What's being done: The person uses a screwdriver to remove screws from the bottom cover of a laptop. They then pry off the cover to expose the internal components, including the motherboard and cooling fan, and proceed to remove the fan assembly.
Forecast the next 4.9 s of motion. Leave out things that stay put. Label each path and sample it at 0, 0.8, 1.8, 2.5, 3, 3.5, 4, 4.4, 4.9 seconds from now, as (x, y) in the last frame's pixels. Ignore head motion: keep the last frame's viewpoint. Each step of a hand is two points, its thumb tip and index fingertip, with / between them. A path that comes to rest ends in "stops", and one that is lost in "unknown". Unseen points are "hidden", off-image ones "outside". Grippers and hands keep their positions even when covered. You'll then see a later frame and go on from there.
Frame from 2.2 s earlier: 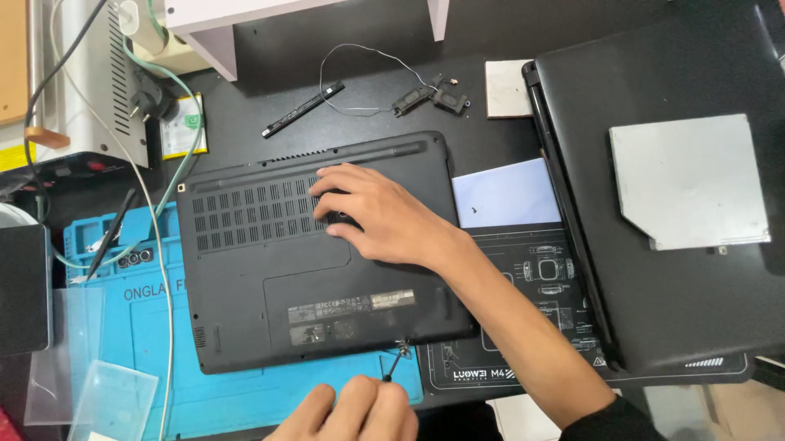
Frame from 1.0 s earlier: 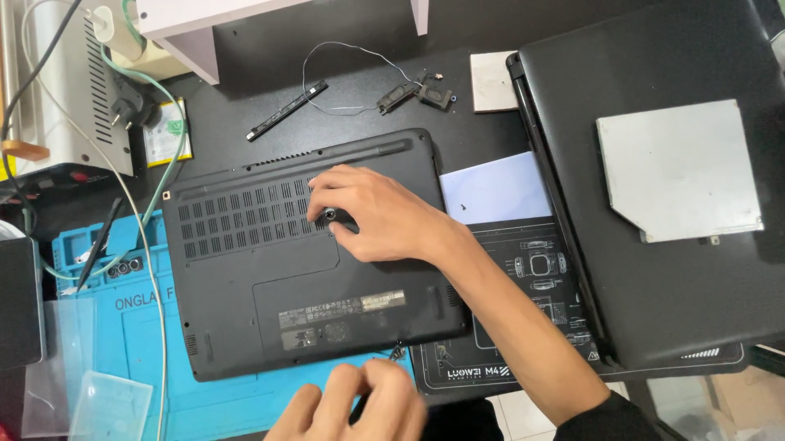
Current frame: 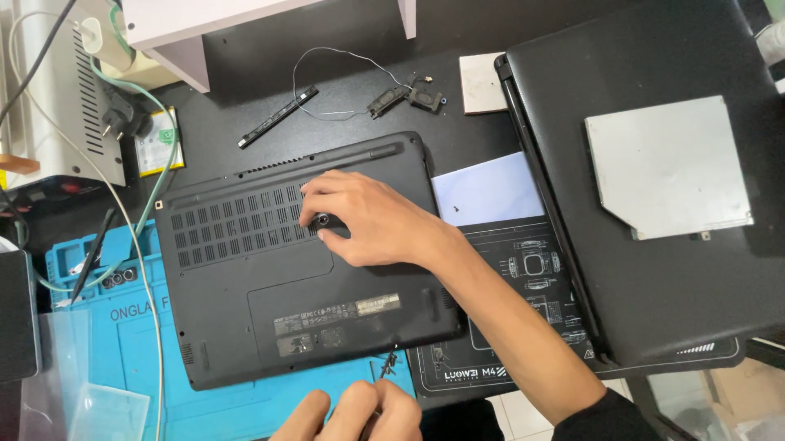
black-handled screwdriver: (381, 379) (381, 376) (377, 370) (374, 373) (362, 397) (377, 368) (225, 319) (212, 307) (218, 284)
left hand: (375, 398)/(365, 409) (381, 391)/(364, 434) (371, 395)/(348, 423) (362, 379)/(356, 415) (382, 378)/(367, 401) (366, 380)/(359, 391) (196, 363)/(174, 345) (183, 333)/(164, 319) (196, 307)/(183, 297)
right hand: (326, 238)/(312, 224) (327, 238)/(314, 225) (325, 238)/(312, 224) (327, 237)/(314, 222) (324, 240)/(312, 225) (325, 241)/(313, 226) (312, 234)/(304, 227) (306, 257)/(297, 247) (305, 232)/(267, 207)

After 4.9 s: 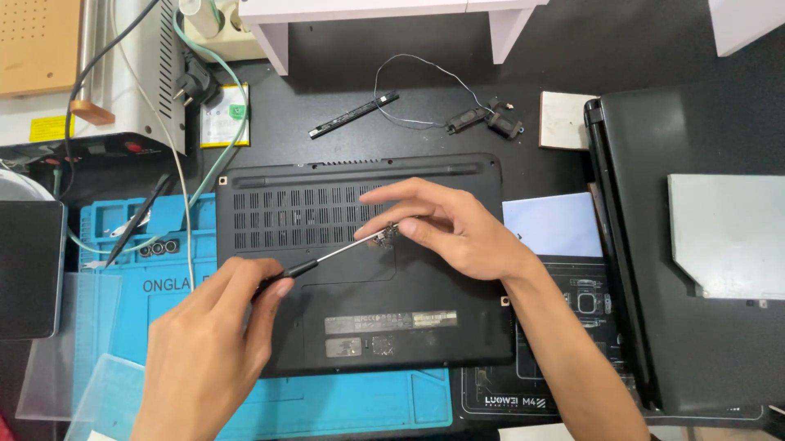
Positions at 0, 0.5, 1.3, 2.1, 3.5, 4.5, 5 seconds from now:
black-handled screwdriver: (307, 266) (248, 270) (125, 296) (125, 369) (208, 401) (184, 398) (174, 400)
left hand: (284, 285)/(272, 273) (222, 289)/(212, 276) (95, 330)/(80, 313) outside/(88, 381) outside (156, 438)/(152, 409) outside/(147, 427)
right hand: (399, 228)/(367, 197) (389, 244)/(374, 208) (352, 282)/(340, 245) stops

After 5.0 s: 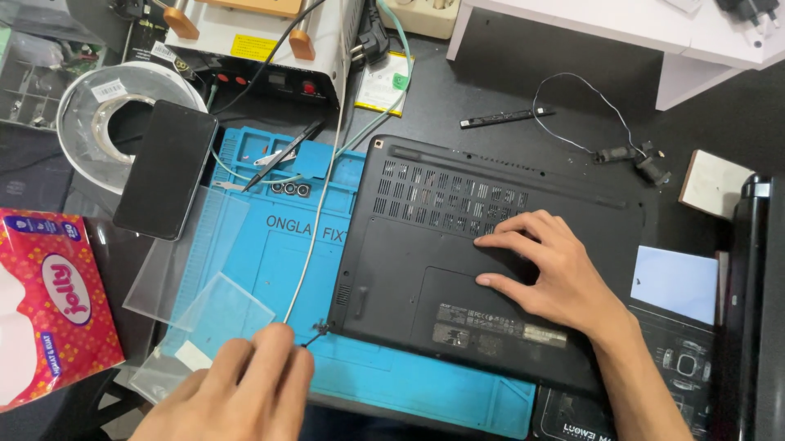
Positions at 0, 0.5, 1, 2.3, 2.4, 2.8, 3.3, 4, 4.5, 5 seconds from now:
black-handled screwdriver: (304, 344) (309, 345) (307, 338) (378, 304) (395, 309) (344, 296) (268, 295) (300, 292) (306, 280) (312, 282)
left hand: (283, 382)/(279, 363) (269, 362)/(287, 343) (292, 368)/(273, 346) (358, 346)/(364, 304) (370, 340)/(364, 307) (310, 323)/(309, 286) (242, 356)/(230, 290) (290, 397)/(269, 308) (276, 358)/(256, 285) (300, 390)/(282, 288)
right hand: (483, 283)/(483, 243) (483, 284)/(484, 246) (484, 282)/(485, 243) (482, 292)/(474, 272) (479, 300)/(468, 275) (471, 314)/(462, 245) (463, 299)/(456, 256) stops

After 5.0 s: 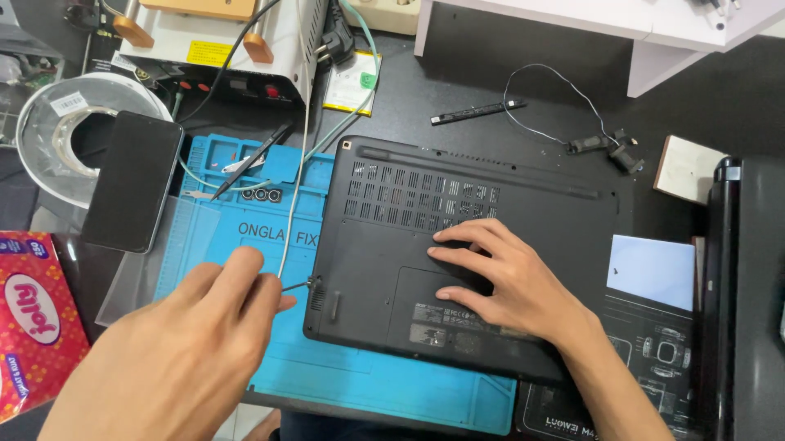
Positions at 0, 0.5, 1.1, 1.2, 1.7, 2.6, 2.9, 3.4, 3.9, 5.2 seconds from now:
black-handled screwdriver: (285, 289) (289, 286) (284, 284) (293, 284) (282, 288) (363, 292) (374, 289) (383, 293) (282, 235) (246, 241)
left hand: (276, 399)/(253, 296) (275, 398)/(256, 292) (267, 342)/(250, 290) (233, 350)/(263, 286) (235, 334)/(240, 303) (300, 330)/(324, 284) (322, 319)/(336, 283) (356, 322)/(340, 293) (221, 288)/(255, 235) (214, 253)/(220, 238)
right hand: (442, 296)/(433, 255) (443, 298)/(435, 256) (444, 297)/(434, 256) (445, 296)/(435, 255) (448, 296)/(438, 255) (447, 302)/(447, 283) (451, 290)/(455, 279) (451, 295)/(460, 281) (445, 293)/(444, 242) (437, 299)/(431, 240)

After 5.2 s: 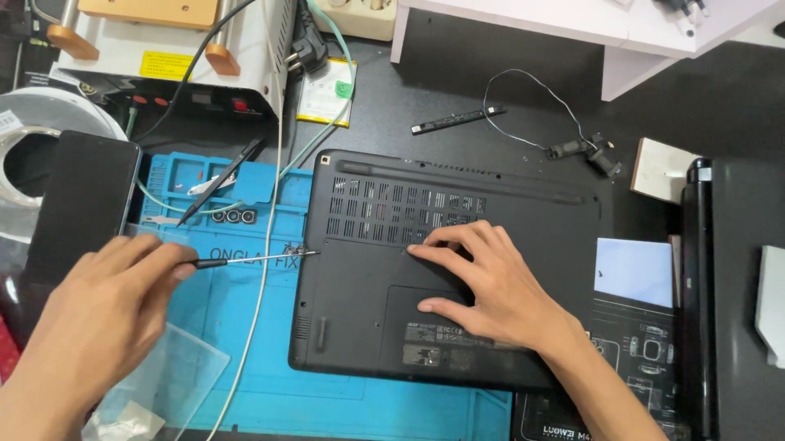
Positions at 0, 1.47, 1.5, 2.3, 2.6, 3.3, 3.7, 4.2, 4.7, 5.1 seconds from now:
black-handled screwdriver: (218, 262) (214, 387) (218, 395) (215, 330) (222, 321) stops
left hand: (183, 279)/(188, 262) (196, 410)/(184, 397) (205, 417)/(190, 404) (214, 349)/(192, 339) (307, 275)/(304, 241) (356, 232)/(334, 229) (350, 226)/(333, 235) (363, 236)/(352, 235) (365, 225)/(350, 235) (368, 231)/(357, 230)
right hand: (425, 311)/(416, 251) (326, 257)/(341, 237) (327, 256)/(341, 238) (342, 240)/(344, 241) (355, 231)/(345, 240) (353, 237)/(355, 229) (345, 246)/(357, 228) (341, 245)/(367, 244) (355, 257)/(375, 244) (334, 242)/(372, 233)

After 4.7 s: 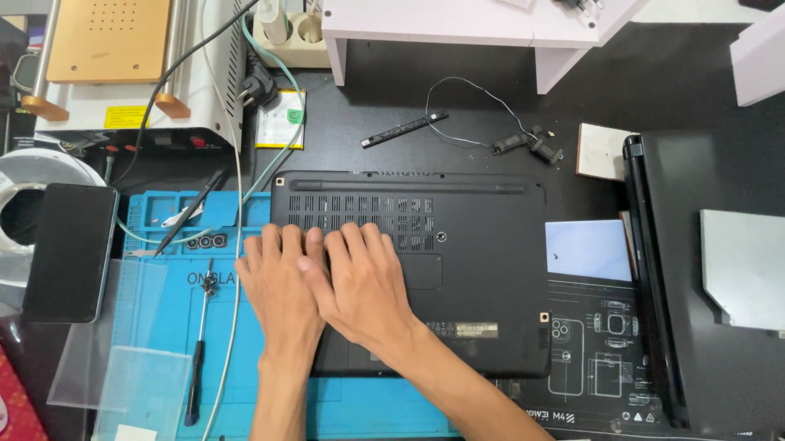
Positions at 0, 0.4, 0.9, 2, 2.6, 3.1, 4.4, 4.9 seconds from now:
left hand: (317, 236)/(305, 247) (318, 240)/(311, 241) (300, 229)/(307, 248) (338, 238)/(336, 240) (346, 243)/(341, 244) (348, 229)/(336, 242) (357, 236)/(343, 247) (352, 251)/(344, 254)
right hand: (303, 264)/(324, 251) (283, 253)/(323, 242) (415, 212)/(379, 230) (411, 213)/(379, 209) (405, 218)/(382, 209) (407, 217)/(384, 200) (432, 207)/(390, 197) (449, 195)/(405, 194)

